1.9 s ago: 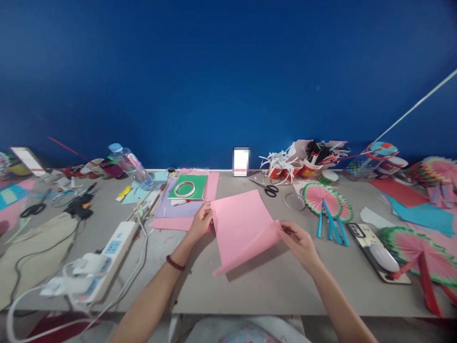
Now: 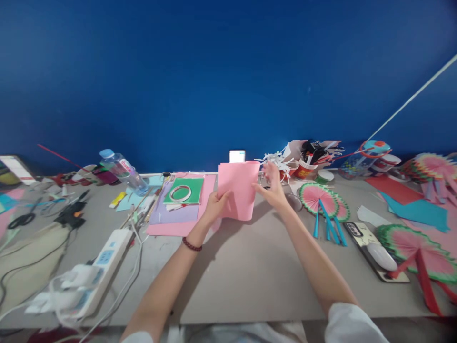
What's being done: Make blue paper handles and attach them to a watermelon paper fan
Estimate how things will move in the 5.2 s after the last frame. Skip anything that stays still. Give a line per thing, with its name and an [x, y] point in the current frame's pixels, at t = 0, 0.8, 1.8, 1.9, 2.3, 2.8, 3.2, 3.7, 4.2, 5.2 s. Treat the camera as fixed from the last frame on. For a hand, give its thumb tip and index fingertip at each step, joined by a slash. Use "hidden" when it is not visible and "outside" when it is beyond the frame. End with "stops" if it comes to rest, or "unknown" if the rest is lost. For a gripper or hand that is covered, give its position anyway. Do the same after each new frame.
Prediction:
pink paper sheet: [238, 190] [236, 189] [240, 214] [240, 220] [237, 217] [236, 211] [236, 207] [236, 211] [237, 215] [237, 207]
left hand: [231, 191]/[232, 194] [230, 193]/[230, 194] [230, 207]/[227, 214] [230, 212]/[224, 221] [238, 201]/[242, 195] [232, 197]/[239, 195] stops
right hand: [253, 185]/[267, 161] [240, 197]/[241, 197] [256, 194]/[252, 192] [254, 195]/[251, 198] [244, 199]/[241, 202] [246, 195]/[247, 193] [246, 194]/[245, 192] [245, 194]/[245, 193] [245, 197]/[248, 196] [246, 195]/[243, 195]

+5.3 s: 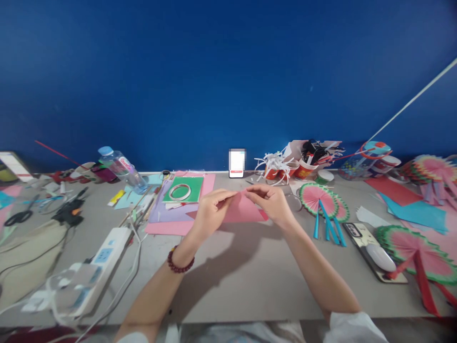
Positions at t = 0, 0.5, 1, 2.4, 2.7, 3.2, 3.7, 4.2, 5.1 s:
pink paper sheet: [239, 208] [237, 208] [236, 207] [236, 207] [237, 208] [245, 197] [249, 194] [250, 197] [242, 214]
left hand: [234, 197]/[242, 196] [232, 195]/[239, 192] [230, 195]/[238, 192] [231, 196]/[239, 193] [232, 199]/[243, 195] [221, 190]/[226, 186] [213, 186]/[218, 183] [215, 189]/[220, 185] [220, 200]/[222, 200]
right hand: [246, 194]/[244, 191] [247, 194]/[242, 188] [246, 193]/[242, 187] [246, 194]/[245, 187] [245, 194]/[242, 194] [272, 175]/[271, 174] [280, 171]/[280, 171] [280, 171]/[280, 170] [260, 195]/[260, 196]

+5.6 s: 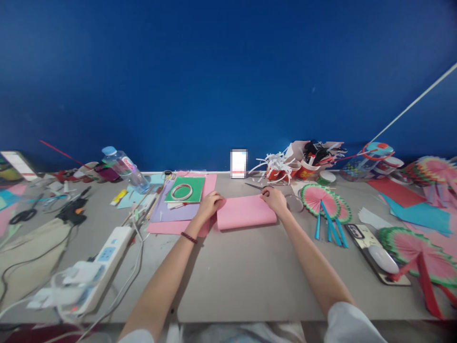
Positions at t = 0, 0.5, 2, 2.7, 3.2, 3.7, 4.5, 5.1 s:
left hand: [222, 199]/[226, 201] [222, 200]/[226, 201] [266, 227]/[252, 204] [269, 254]/[256, 219] unknown
right hand: [262, 197]/[261, 194] [247, 200]/[254, 193] [229, 204]/[243, 201] stops

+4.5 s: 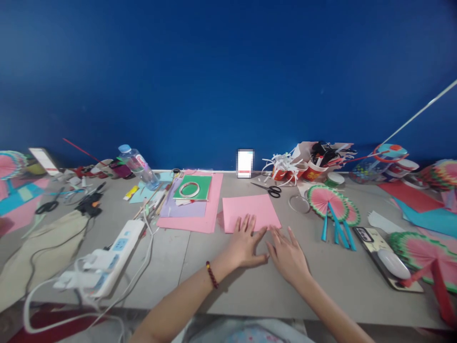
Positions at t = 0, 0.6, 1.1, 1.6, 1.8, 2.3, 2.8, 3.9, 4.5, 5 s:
right hand: [270, 242]/[268, 227] [266, 216]/[261, 205] [259, 208]/[258, 198] [258, 208]/[259, 198] [259, 208]/[258, 197] [259, 208]/[259, 198] [238, 251]/[234, 234] [242, 246]/[236, 234] [264, 246]/[257, 234] [288, 246]/[280, 234]

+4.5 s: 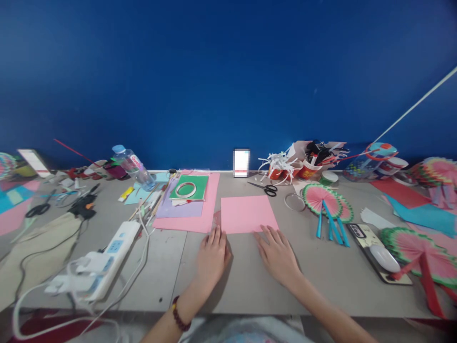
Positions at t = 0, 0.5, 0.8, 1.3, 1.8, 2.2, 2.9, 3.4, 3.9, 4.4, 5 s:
pink paper sheet: [248, 213] [248, 213] [248, 213] [245, 221] [240, 237] [237, 231] [236, 219] [235, 219] [236, 225] [239, 234] [246, 240]
left hand: [223, 247]/[226, 232] [223, 247]/[226, 233] [223, 247]/[226, 235] [221, 260]/[228, 254] [254, 298]/[260, 285] [257, 256]/[259, 243] [254, 234]/[254, 215] [252, 237]/[255, 218] [255, 244]/[256, 223] [253, 232]/[251, 213] [249, 223]/[250, 212]
right hand: [261, 245]/[254, 233] [284, 244]/[276, 232] [286, 243]/[281, 232] [268, 240]/[275, 231] [263, 228]/[267, 216] [252, 218]/[251, 207] [253, 208]/[253, 210] [254, 207]/[254, 209] [256, 202]/[255, 205] [253, 209]/[248, 205] [251, 210]/[245, 205]

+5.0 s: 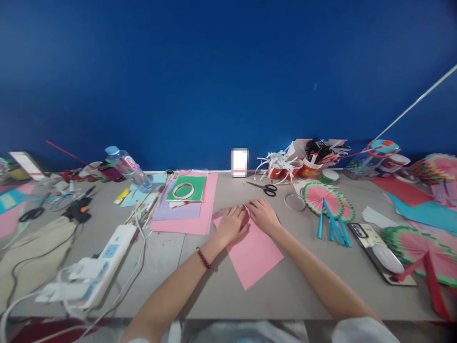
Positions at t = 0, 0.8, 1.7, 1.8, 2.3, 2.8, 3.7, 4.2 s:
right hand: [250, 210]/[244, 206] [252, 212]/[246, 207] [250, 211]/[245, 206] [251, 212]/[246, 207] [251, 212]/[245, 205] [253, 213]/[247, 208] [263, 227]/[256, 223] [271, 236]/[262, 231]

